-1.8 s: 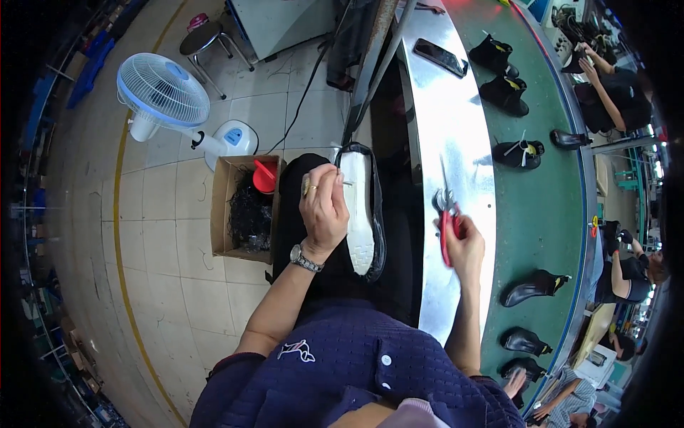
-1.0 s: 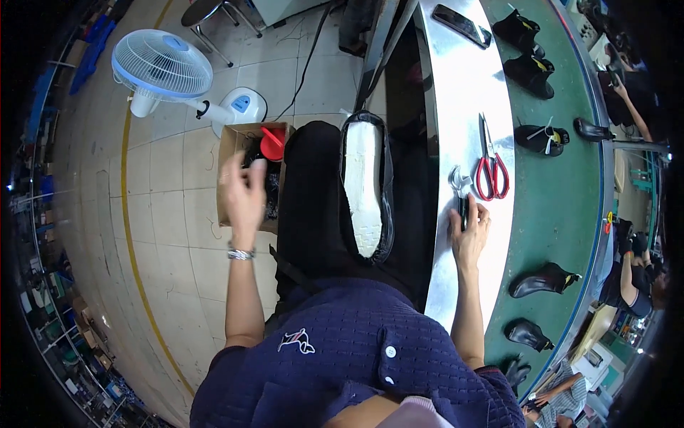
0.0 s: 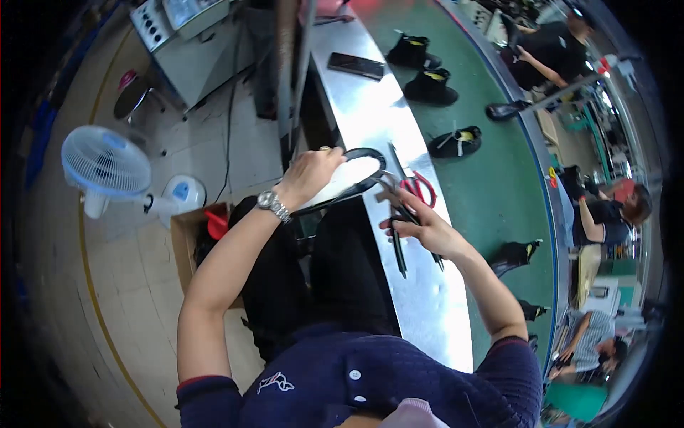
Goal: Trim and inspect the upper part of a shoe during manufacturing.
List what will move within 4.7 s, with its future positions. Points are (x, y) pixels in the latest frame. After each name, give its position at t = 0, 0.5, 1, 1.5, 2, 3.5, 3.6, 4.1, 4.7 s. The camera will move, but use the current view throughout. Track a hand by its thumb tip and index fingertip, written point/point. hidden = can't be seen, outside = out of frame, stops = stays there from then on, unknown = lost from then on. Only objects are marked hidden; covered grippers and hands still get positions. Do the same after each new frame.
black ankle boot with white insole: (340, 180) (327, 188) (329, 190) (329, 184) (325, 184) (322, 178) stops
green-handled lasting pliers: (401, 212) (380, 194) (380, 184) (380, 164) (377, 154) (335, 171) (335, 154) (326, 167) (309, 171)
left hand: (345, 159)/(332, 162) (341, 208)/(332, 164) (339, 210)/(335, 171) (341, 202)/(334, 165) (340, 199)/(331, 164) (312, 198)/(309, 167) (313, 195)/(309, 167) (300, 198)/(288, 164) (295, 208)/(287, 175)
right hand: (394, 225)/(390, 191) (371, 199)/(358, 169) (391, 201)/(374, 168) (371, 176)/(370, 144) (370, 166)/(371, 138) (347, 188)/(333, 144) (343, 177)/(333, 128) (336, 182)/(320, 142) (318, 190)/(305, 150)

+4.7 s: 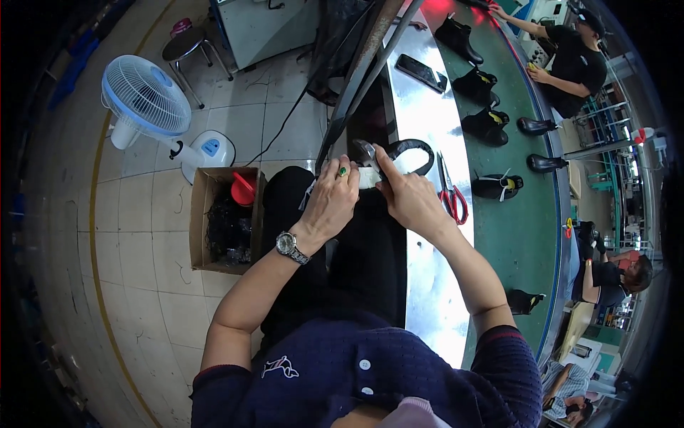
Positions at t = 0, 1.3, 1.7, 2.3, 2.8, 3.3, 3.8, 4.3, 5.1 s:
black ankle boot with white insole: (374, 171) (339, 222) (341, 221) (339, 225) (339, 221) (335, 221) (337, 218) (337, 216) (335, 212)
green-handled lasting pliers: (377, 166) (345, 226) (351, 232) (351, 175) (342, 189) (332, 194) (332, 213) (325, 223) (317, 262)
left hand: (351, 196)/(354, 163) (323, 228)/(313, 218) (320, 196)/(335, 188) (337, 199)/(339, 180) (339, 207)/(338, 184) (322, 216)/(333, 202) (327, 235)/(321, 202) (327, 232)/(313, 198) (331, 266)/(314, 205)
right hand: (382, 186)/(381, 145) (370, 245)/(347, 212) (370, 252)/(349, 213) (365, 187)/(337, 155) (359, 202)/(335, 166) (355, 212)/(331, 178) (354, 229)/(324, 196) (349, 239)/(321, 203) (352, 270)/(313, 242)

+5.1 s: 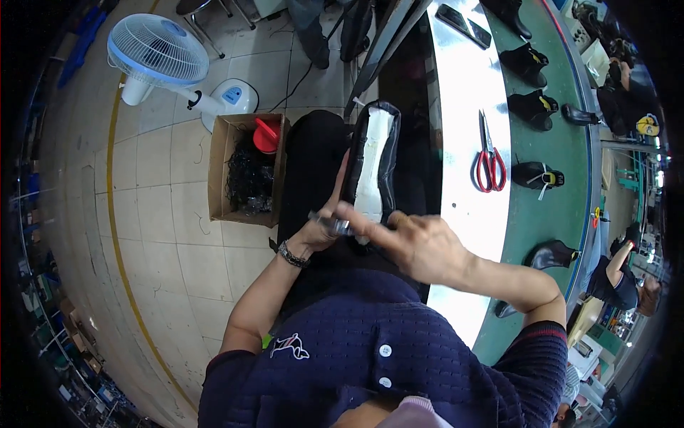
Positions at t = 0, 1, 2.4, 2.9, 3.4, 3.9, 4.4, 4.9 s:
black ankle boot with white insole: (372, 171) (381, 168) (381, 209) (450, 212) (550, 241) (536, 233) (538, 239) (538, 239)
black ankle boot with white insole: (537, 175) (537, 175) (537, 175) (537, 175) (537, 175) (537, 175) (536, 193) (474, 224)
green-handled lasting pliers: (353, 229) (453, 221) (456, 223) (473, 243) stops
left hand: (364, 231)/(348, 161) (375, 222)/(361, 140) (379, 188)/(375, 167) (482, 141)/(492, 147) (434, 140)/(442, 147) (416, 156)/(421, 155) (401, 166)/(409, 161) (425, 261)/(464, 185)
right hand: (388, 238)/(350, 207) (441, 228)/(439, 209) (451, 239)/(456, 233) (433, 244)/(402, 236) (517, 266)/(516, 255) (515, 242)/(521, 245) (540, 193)/(541, 198) (531, 181)/(521, 196)

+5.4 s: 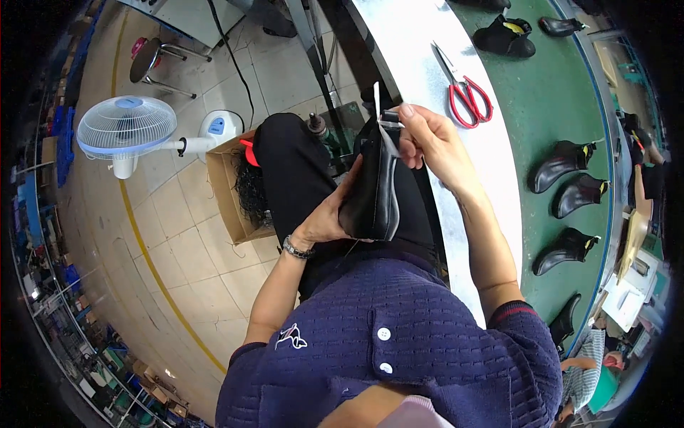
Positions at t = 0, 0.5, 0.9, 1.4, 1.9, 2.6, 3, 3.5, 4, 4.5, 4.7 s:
black ankle boot with white insole: (373, 180) (297, 173) (326, 170) (334, 158) (340, 158) (349, 160) (346, 151) (350, 147) (346, 152) (338, 161) (334, 164)
green-handled lasting pliers: (468, 196) (464, 193) (465, 192) (355, 125) (341, 109) (349, 117) (338, 104) (288, 90) (297, 91) (328, 82) (366, 116)
black zip tie: hidden (283, 206) (303, 141) (295, 131) (295, 131) (295, 131) (295, 131) (295, 131) (295, 131) (295, 136) (303, 151)
left hand: (370, 245)/(358, 156) (299, 218)/(300, 182) (313, 150)/(327, 141) (297, 124)/(302, 101) (308, 102)/(316, 84) (315, 106)/(317, 87) (299, 105)/(305, 98) (302, 99)/(300, 95) (307, 103)/(301, 93) (333, 159)/(321, 130) (343, 191)/(330, 140)
right hand: (401, 108)/(395, 130) (459, 210)/(476, 184) (465, 190)/(459, 177) (371, 141)/(359, 106) (345, 121)/(353, 91) (370, 138)/(357, 93) (373, 124)/(352, 90) (336, 97)/(302, 55) (354, 96)/(302, 63) (360, 107)/(327, 58) (364, 152)/(359, 103)

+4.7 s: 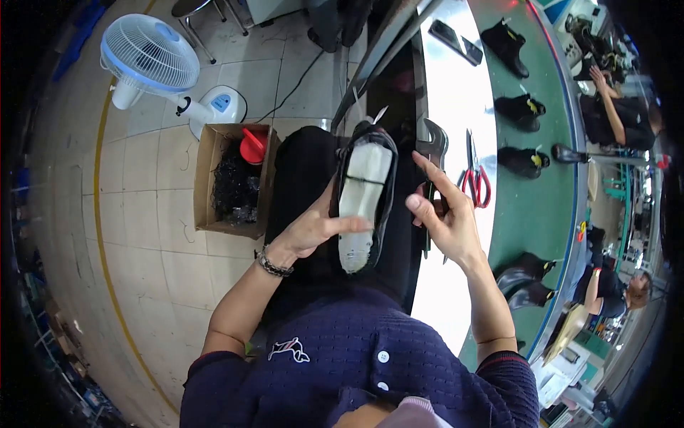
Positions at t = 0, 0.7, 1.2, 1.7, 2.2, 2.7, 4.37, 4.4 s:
black ankle boot with white insole: (363, 198) (363, 234) (368, 236) (365, 239) (367, 234) (366, 230) (351, 197) (345, 194)
green-handled lasting pliers: (434, 177) (398, 244) (403, 275) (396, 260) (401, 268) (403, 257) (441, 240) (441, 240)
black zip tie: (363, 180) hidden hidden hidden hidden hidden (357, 198) (350, 188)
left hand: (368, 226)/(362, 174) (379, 214)/(372, 199) (382, 217)/(370, 210) (376, 218)/(366, 211) (372, 207)/(370, 207) (374, 201)/(371, 202) (351, 194)/(348, 168) (340, 182)/(342, 166)
right hand: (407, 202)/(415, 157) (382, 271)/(399, 230) (395, 268)/(390, 283) (387, 268)/(405, 277) (388, 249)/(402, 284) (385, 247)/(411, 278) (467, 185)/(479, 176) (467, 184)/(478, 176)

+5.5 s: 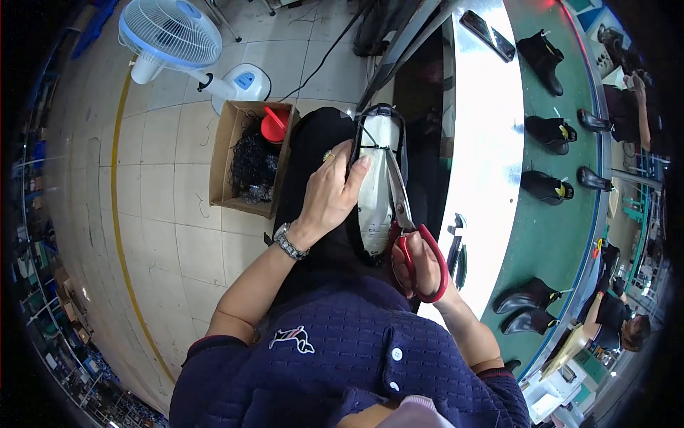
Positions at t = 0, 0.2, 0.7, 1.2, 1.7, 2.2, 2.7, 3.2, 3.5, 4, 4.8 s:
black ankle boot with white insole: (377, 184) (381, 185) (384, 179) (384, 179) (438, 141) (435, 114) (432, 136) (424, 130) (421, 125) (419, 123) (418, 116)
red-handled scissors: (409, 230) (411, 237) (477, 202) (487, 186) stops
green-handled lasting pliers: (457, 248) (457, 248) (457, 248) (457, 248) (463, 269) (484, 171) (476, 175) (511, 118) (515, 113) (487, 127) (470, 117)
black zip tie: (374, 147) (378, 149) (251, 98) hidden hidden hidden hidden hidden hidden hidden hidden
left hand: (368, 160)/(358, 143) (375, 152)/(368, 129) (283, 96)/(289, 86) (317, 151)/(308, 114) (449, 141)/(458, 120) (454, 80)/(439, 83) (430, 160)/(445, 117) (431, 148)/(442, 115) (436, 140)/(444, 113) stops
right hand: (416, 230)/(402, 264) (403, 240)/(402, 270) (470, 212)/(483, 212) (471, 228)/(482, 222) (470, 246)/(461, 242) (483, 195)/(489, 154) (467, 186)/(473, 151) (490, 150)/(501, 110) (488, 142)/(502, 107) (484, 146)/(490, 107) (477, 143)/(483, 100)

